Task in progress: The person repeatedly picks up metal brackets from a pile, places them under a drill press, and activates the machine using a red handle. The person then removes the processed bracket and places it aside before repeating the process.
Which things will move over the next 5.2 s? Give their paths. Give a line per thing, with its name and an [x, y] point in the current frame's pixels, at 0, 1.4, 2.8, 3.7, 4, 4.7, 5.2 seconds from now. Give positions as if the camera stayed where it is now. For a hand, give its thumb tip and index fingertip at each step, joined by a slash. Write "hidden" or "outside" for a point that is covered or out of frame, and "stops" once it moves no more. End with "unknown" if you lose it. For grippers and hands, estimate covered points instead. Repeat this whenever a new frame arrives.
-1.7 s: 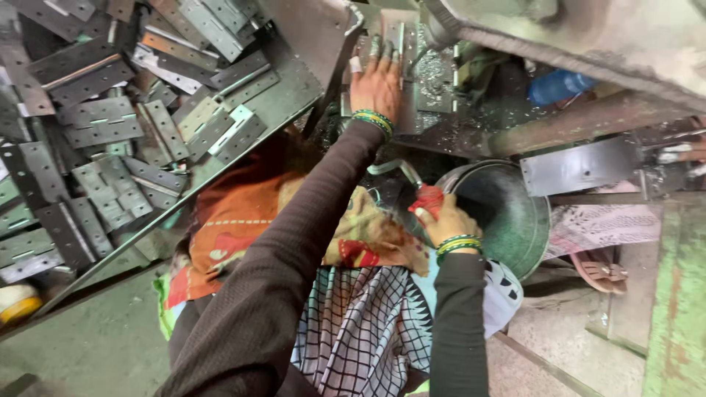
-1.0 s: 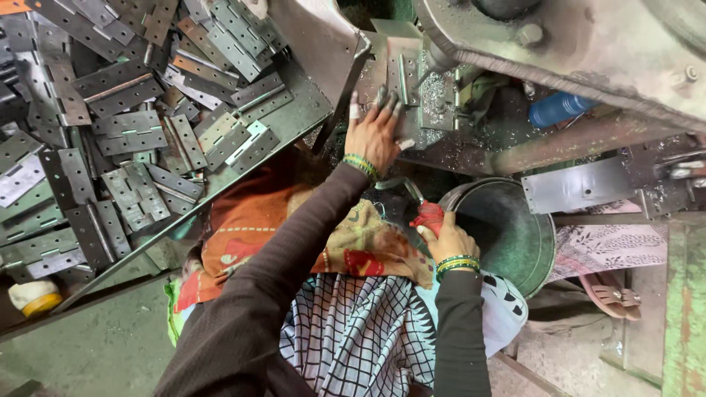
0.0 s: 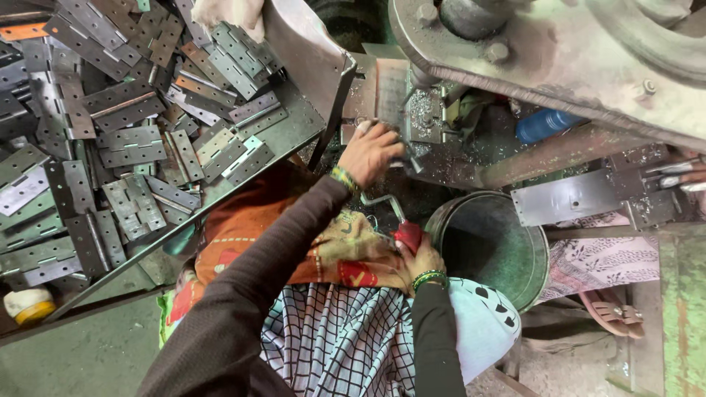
lever with red handle: [407, 236] [417, 237] [426, 229] [413, 238] [428, 226] [420, 236] [425, 229]
steel hinge bracket: [399, 152] [393, 124] [394, 116] [393, 110] [394, 102] [395, 88] [393, 89]
left hand: [394, 156]/[400, 152] [397, 157]/[393, 128] [394, 142]/[393, 123] [392, 135]/[390, 118] [394, 128]/[393, 116] [392, 112]/[393, 99] [382, 121]/[387, 102]
right hand: [398, 243]/[421, 233] [410, 242]/[436, 234] [417, 238]/[444, 229] [402, 243]/[426, 237] [421, 238]/[448, 233] [411, 240]/[437, 235] [418, 239]/[444, 235]

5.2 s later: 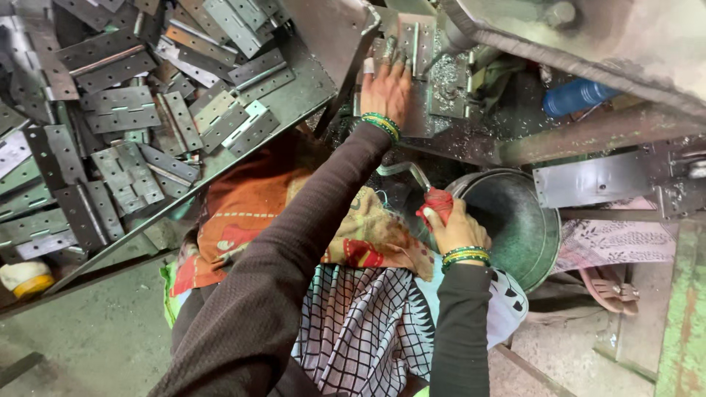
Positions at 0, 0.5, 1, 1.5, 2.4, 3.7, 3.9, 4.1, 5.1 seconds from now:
lever with red handle: [436, 205] [425, 213] [421, 211] [421, 211] [420, 212] [418, 215] [422, 216] [437, 206] [420, 216]
steel hinge bracket: [261, 75] [261, 75] [261, 75] [266, 69] [277, 74] [409, 109] [412, 101] [408, 94] [407, 87]
left hand: [398, 86]/[405, 64] [395, 105]/[403, 81] [388, 123]/[394, 98] [273, 90]/[250, 51] [263, 80]/[260, 50] [407, 138]/[397, 102] [410, 136]/[402, 102] [411, 131]/[401, 97] [407, 130]/[405, 99]
right hand: [427, 215]/[455, 212] [416, 225]/[440, 213] [409, 221]/[433, 212] [410, 222]/[434, 210] [408, 223]/[432, 212] [408, 226]/[431, 211] [411, 225]/[431, 208] [425, 220]/[449, 209] [412, 223]/[437, 211]

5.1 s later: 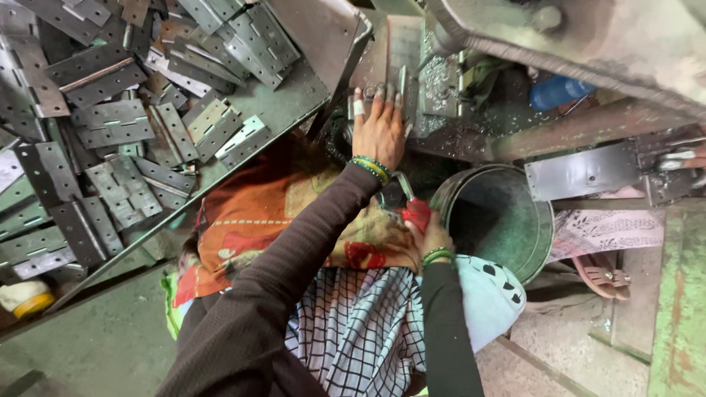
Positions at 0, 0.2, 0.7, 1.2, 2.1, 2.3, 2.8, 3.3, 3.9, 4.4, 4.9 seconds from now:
lever with red handle: [416, 214] [425, 211] [417, 212] [417, 212] [430, 206] [428, 207] [430, 203] [411, 207] [411, 209] [429, 205] [433, 200]
steel hinge bracket: [398, 88] [400, 90] [400, 90] [403, 73] [403, 58] [404, 49] [402, 59] [405, 122] [408, 103] [399, 91] [403, 79]
left hand: [400, 130]/[396, 99] [400, 124]/[398, 96] [396, 130]/[398, 99] [401, 110]/[399, 82] [397, 88]/[398, 71] [400, 74]/[400, 58] [407, 110]/[399, 63] [398, 139]/[408, 124] [414, 139]/[410, 116] [398, 130]/[394, 89] [402, 113]/[401, 86]
right hand: [408, 222]/[432, 209] [418, 220]/[442, 211] [407, 221]/[433, 203] [408, 219]/[432, 205] [421, 213]/[447, 205] [418, 217]/[442, 210] [422, 213]/[448, 203] [402, 216]/[426, 205] [399, 219]/[426, 210] [416, 214]/[443, 208] [425, 213]/[451, 205]

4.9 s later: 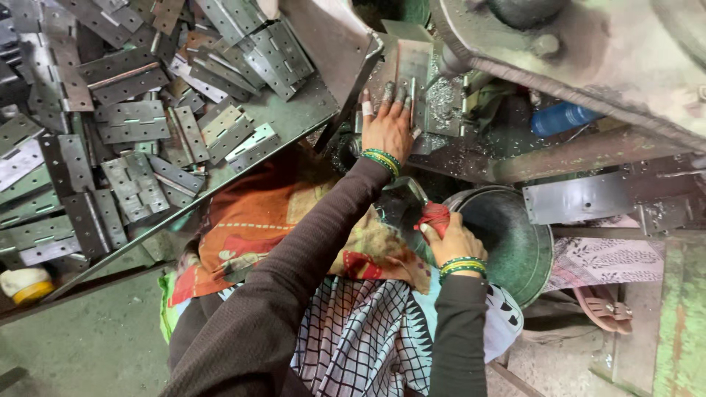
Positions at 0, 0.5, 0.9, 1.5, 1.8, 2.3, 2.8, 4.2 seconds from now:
lever with red handle: [434, 218] [431, 221] [417, 229] [416, 228] [436, 218] [425, 226] [416, 227] [415, 227]
steel hinge bracket: [409, 99] [409, 98] [410, 95] [411, 81] [413, 76] [412, 73] hidden hidden
steel hinge bracket: [279, 61] [279, 61] [279, 61] [279, 61] [279, 61] [279, 61] [279, 61] [266, 76]
left hand: [407, 131]/[408, 106] [402, 127]/[403, 109] [405, 125]/[406, 104] [403, 114]/[407, 87] [409, 114]/[409, 89] [401, 125]/[403, 111] [389, 143]/[395, 120] [299, 108]/[285, 79]
right hand: [425, 230]/[452, 224] [422, 228]/[447, 219] [407, 235]/[433, 223] [404, 232]/[428, 225] [428, 228]/[455, 223] [417, 235]/[441, 221] [404, 233]/[428, 225] [403, 235]/[429, 225]

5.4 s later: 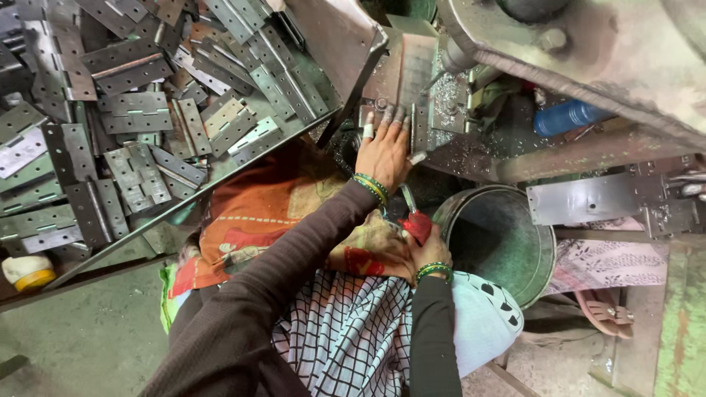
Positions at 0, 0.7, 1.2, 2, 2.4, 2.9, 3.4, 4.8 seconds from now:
lever with red handle: [417, 227] [425, 228] [420, 228] [427, 224] [419, 226] [432, 222] [439, 217] [431, 223]
steel hinge bracket: [409, 128] [412, 104] [411, 102] [415, 93] [416, 92] [416, 82] [417, 79] [415, 128]
left hand: [408, 159]/[404, 119] [422, 137]/[412, 98] [417, 126]/[414, 101] [421, 125]/[416, 93] [417, 121]/[413, 93] [411, 108]/[412, 94] [409, 108]/[411, 87] [408, 166]/[408, 130]
right hand: [405, 235]/[430, 227] [416, 228]/[444, 222] [410, 233]/[436, 225] [420, 225]/[445, 222] [411, 230]/[437, 226] [421, 228]/[448, 225] [430, 225]/[458, 221] [418, 232]/[446, 225]

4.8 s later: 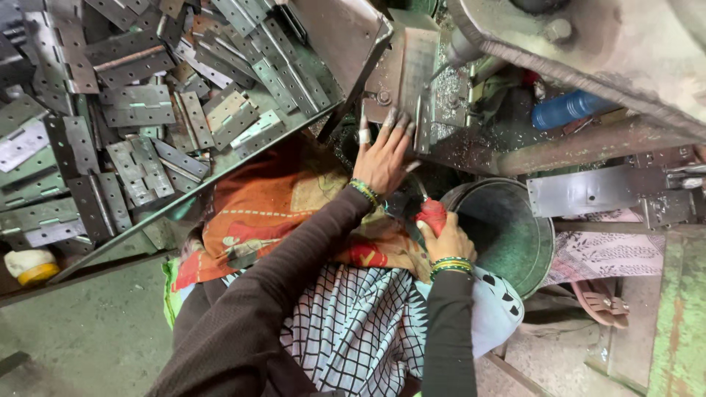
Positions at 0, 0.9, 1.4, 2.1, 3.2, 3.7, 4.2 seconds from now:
steel hinge bracket: [416, 121] [413, 112] [414, 97] [412, 98] [418, 72] [419, 60] [418, 60]
left hand: [409, 159]/[409, 124] [419, 144]/[421, 116] [412, 132]/[409, 102] [412, 127]/[411, 103] [405, 105]/[407, 85] [412, 99]/[414, 84] [402, 107]/[409, 82]

